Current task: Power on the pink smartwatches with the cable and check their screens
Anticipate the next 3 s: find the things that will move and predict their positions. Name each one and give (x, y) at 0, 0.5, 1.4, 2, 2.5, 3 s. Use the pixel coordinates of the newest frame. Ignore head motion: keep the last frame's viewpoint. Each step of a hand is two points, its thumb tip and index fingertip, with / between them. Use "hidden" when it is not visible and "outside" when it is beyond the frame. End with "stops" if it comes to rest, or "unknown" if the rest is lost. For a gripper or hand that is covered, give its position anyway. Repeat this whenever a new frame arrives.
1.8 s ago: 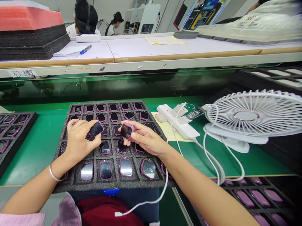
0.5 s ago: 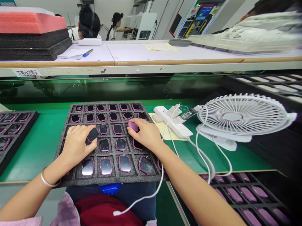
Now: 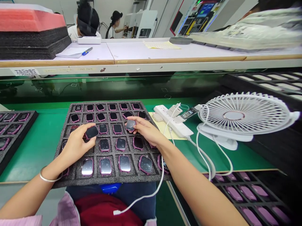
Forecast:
pink smartwatch: (92, 132) (91, 132) (91, 130) (87, 145) stops
left hand: (94, 136)/(95, 126) (98, 138)/(94, 126) (93, 131)/(93, 123) (88, 145)/(90, 139) (88, 149)/(88, 140) (92, 222)/(105, 213)
right hand: (133, 126)/(126, 118) (132, 126)/(124, 123) (134, 123)/(127, 118) (132, 124)/(126, 119) (130, 131)/(126, 124) (166, 132)/(159, 127)

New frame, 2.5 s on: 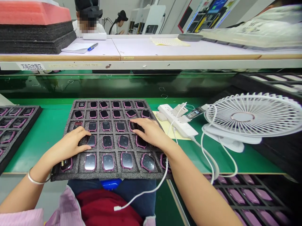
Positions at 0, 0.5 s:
left hand: (91, 145)/(91, 136) (95, 214)/(108, 206)
right hand: (133, 129)/(129, 122) (172, 130)/(165, 125)

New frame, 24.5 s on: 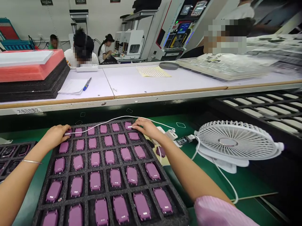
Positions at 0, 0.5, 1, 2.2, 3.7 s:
white charging cable: (111, 120) (105, 122) (103, 122) (105, 122) (100, 122)
white charging cable: (159, 151) (154, 145) (153, 139) (153, 142) (136, 127)
left hand: (68, 135)/(70, 130) (70, 128)/(70, 132) (71, 130)/(71, 133) (71, 129)/(72, 133) (79, 135)/(81, 130)
right hand: (132, 125)/(132, 128) (126, 127)/(124, 125) (124, 121)/(124, 124) (126, 121)/(124, 125) (116, 130)/(112, 128)

